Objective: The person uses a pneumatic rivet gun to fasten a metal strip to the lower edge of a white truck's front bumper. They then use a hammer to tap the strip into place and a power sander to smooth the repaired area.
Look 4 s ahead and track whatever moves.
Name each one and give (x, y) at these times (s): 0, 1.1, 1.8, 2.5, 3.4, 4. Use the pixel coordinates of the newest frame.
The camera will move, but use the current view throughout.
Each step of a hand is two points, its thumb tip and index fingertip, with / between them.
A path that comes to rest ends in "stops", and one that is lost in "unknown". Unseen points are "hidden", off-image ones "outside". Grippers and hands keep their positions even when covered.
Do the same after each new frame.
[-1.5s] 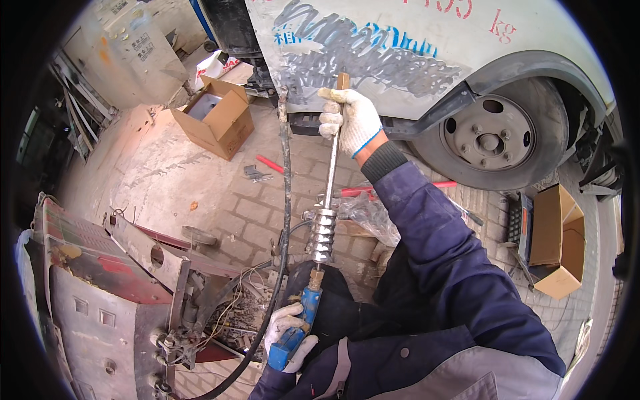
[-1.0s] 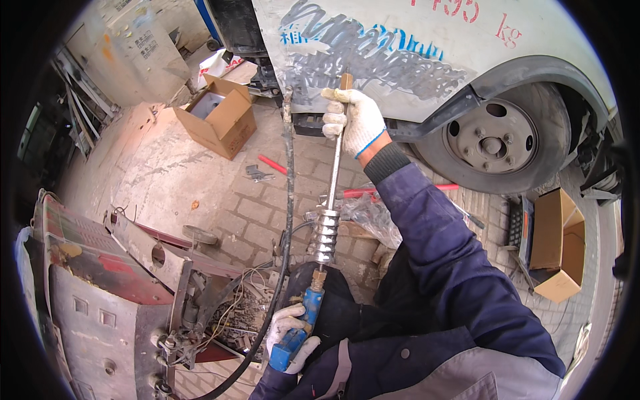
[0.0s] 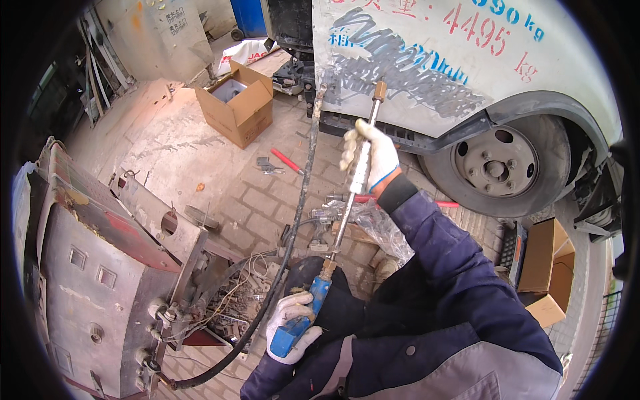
slide hammer dent puller with blue grip: (340, 230) (336, 220) stops
left hand: (323, 330)/(309, 313) (313, 328)/(297, 309) (300, 329)/(287, 303) (315, 326)/(296, 309) (312, 327)/(292, 314) (318, 329)/(301, 313)
right hand: (356, 124)/(348, 137) (382, 73)/(367, 81) (365, 79)/(360, 84) (373, 82)/(367, 81) (364, 79)/(352, 76) (369, 79)/(358, 76)

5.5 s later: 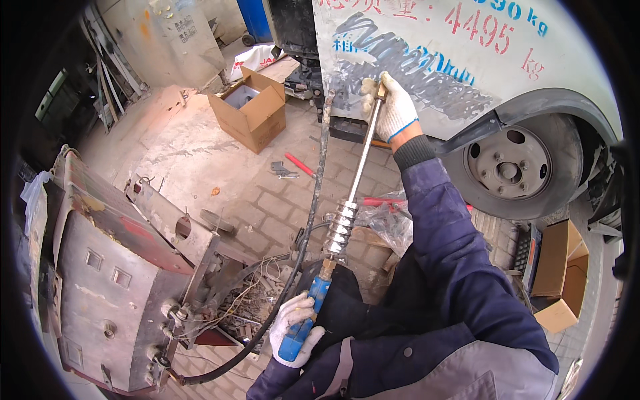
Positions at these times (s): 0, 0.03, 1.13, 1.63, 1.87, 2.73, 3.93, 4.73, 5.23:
slide hammer dent puller with blue grip: (342, 225) (342, 225) (341, 227) (319, 217) (320, 215) (319, 218) (319, 225) (315, 215) (315, 215)
left hand: (327, 329)/(312, 313) (327, 329)/(312, 313) (331, 330)/(316, 316) (322, 325)/(304, 310) (322, 323)/(304, 309) (325, 324)/(306, 314) (326, 321)/(306, 303) (320, 318)/(302, 301) (295, 320)/(280, 298)
right hand: (389, 73)/(373, 83) (387, 72)/(372, 82) (381, 76)/(374, 83) (335, 84)/(322, 83) (335, 83)/(323, 82) (336, 85)/(322, 86) (318, 127)/(316, 139) (347, 60)/(335, 70) (337, 61)/(330, 73)

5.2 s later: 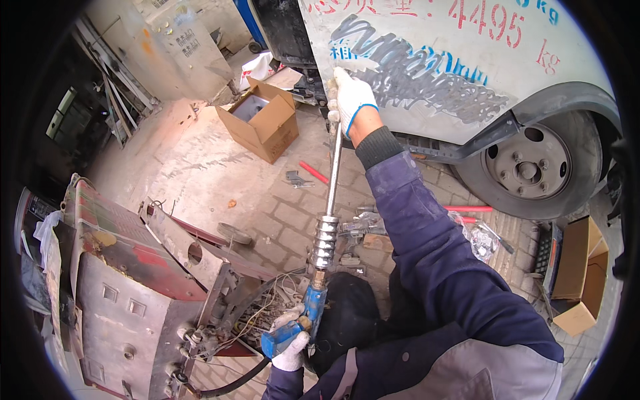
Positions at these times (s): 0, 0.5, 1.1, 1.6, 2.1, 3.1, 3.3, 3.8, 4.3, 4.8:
slide hammer dent puller with blue grip: (325, 236) (326, 237) (338, 245) (339, 242) (340, 240) (344, 241) (344, 240) (334, 249) (340, 248) (338, 241)
left hand: (308, 338)/(294, 315) (317, 341)/(296, 319) (336, 345)/(314, 329) (338, 342)/(316, 326) (337, 341)/(317, 325) (342, 346)/(325, 330) (342, 347)/(319, 322) (339, 347)/(319, 327) (336, 345)/(318, 324) (334, 342)/(316, 322)
right hand: (339, 68)/(333, 82) (337, 71)/(333, 82) (363, 85)/(351, 83) (366, 83)/(355, 80) (368, 83)/(357, 80) (364, 104)/(353, 103) (352, 146)/(340, 156) (337, 160)/(334, 172) (349, 128)/(343, 138) (383, 75)/(364, 83)

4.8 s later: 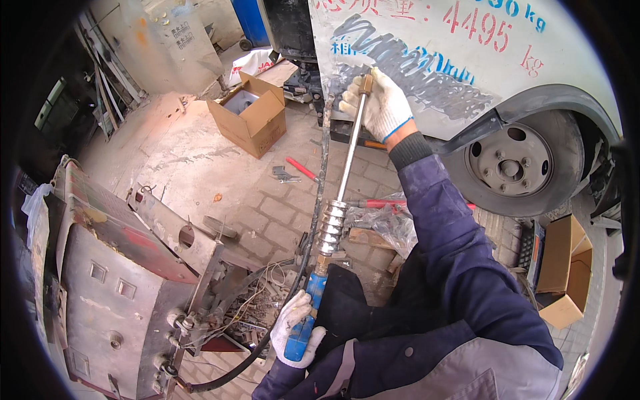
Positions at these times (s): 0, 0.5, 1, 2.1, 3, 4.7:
slide hammer dent puller with blue grip: (332, 224) (331, 229) (317, 256) (302, 318) (301, 302) (324, 259)
black ground cable with clamp: (305, 257) (305, 257) (305, 257) (293, 276) (230, 399) (258, 387)
left hand: (328, 328)/(309, 307) (334, 327)/(322, 310) (294, 342)/(277, 323) (297, 362)/(285, 353) (299, 332)/(289, 322) unknown
right hand: (377, 72)/(358, 78) (371, 64)/(370, 75) (348, 119)/(341, 131) (329, 125)/(335, 135) (294, 222)/(299, 218) (428, 289)/(431, 290)

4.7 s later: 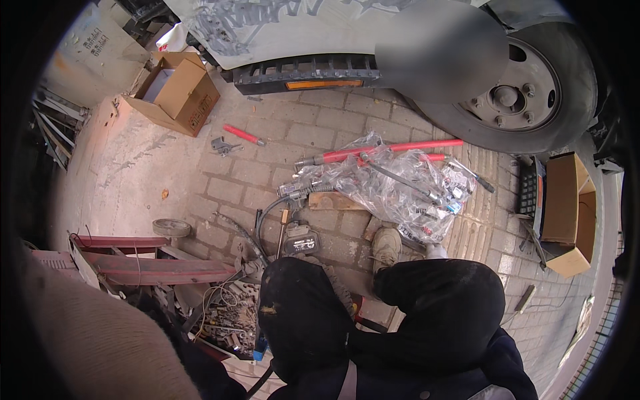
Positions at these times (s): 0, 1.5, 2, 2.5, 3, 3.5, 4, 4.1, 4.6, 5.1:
hammer with metal pipe handle: hidden hidden (378, 119) (295, 62) (286, 39) (286, 58) (287, 42) (288, 58) (301, 48) (307, 55)
right hand: (419, 246)/(423, 246) (465, 270)/(467, 276) (402, 148)/(411, 119) (301, 70)/(327, 49) (294, 53)/(320, 33) (291, 62)/(317, 44) (295, 59)/(323, 41) (295, 65)/(322, 46) (308, 61)/(340, 46) (311, 69)/(341, 55)

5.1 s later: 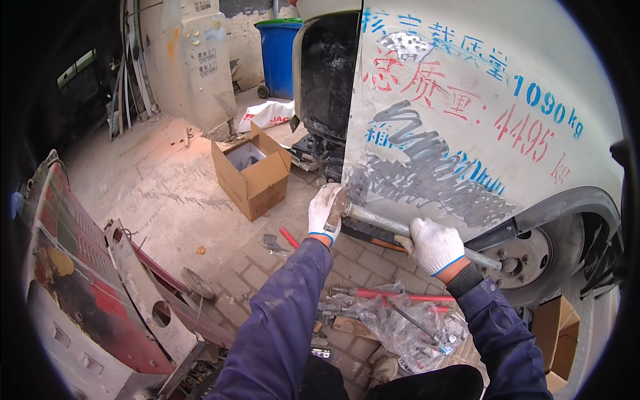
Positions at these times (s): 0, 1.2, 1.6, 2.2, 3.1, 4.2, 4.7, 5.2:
hammer with metal pipe handle: (400, 229) (394, 245) (397, 246) (391, 254) (395, 246) (408, 242) (414, 232) (386, 204)
left hand: (339, 192)/(340, 190) (332, 193)/(336, 190) (331, 192)/(333, 189) (332, 193)/(332, 189) (330, 192)/(331, 189) (365, 157)/(335, 122) (370, 199)/(352, 159) (341, 176)/(340, 162)
right hand: (399, 240)/(419, 237) (390, 255)/(409, 252) (392, 256)/(409, 252) (390, 259)/(407, 255) (387, 260)/(405, 256) (406, 259)/(420, 253) (411, 252)/(425, 245) (387, 232)/(406, 228)

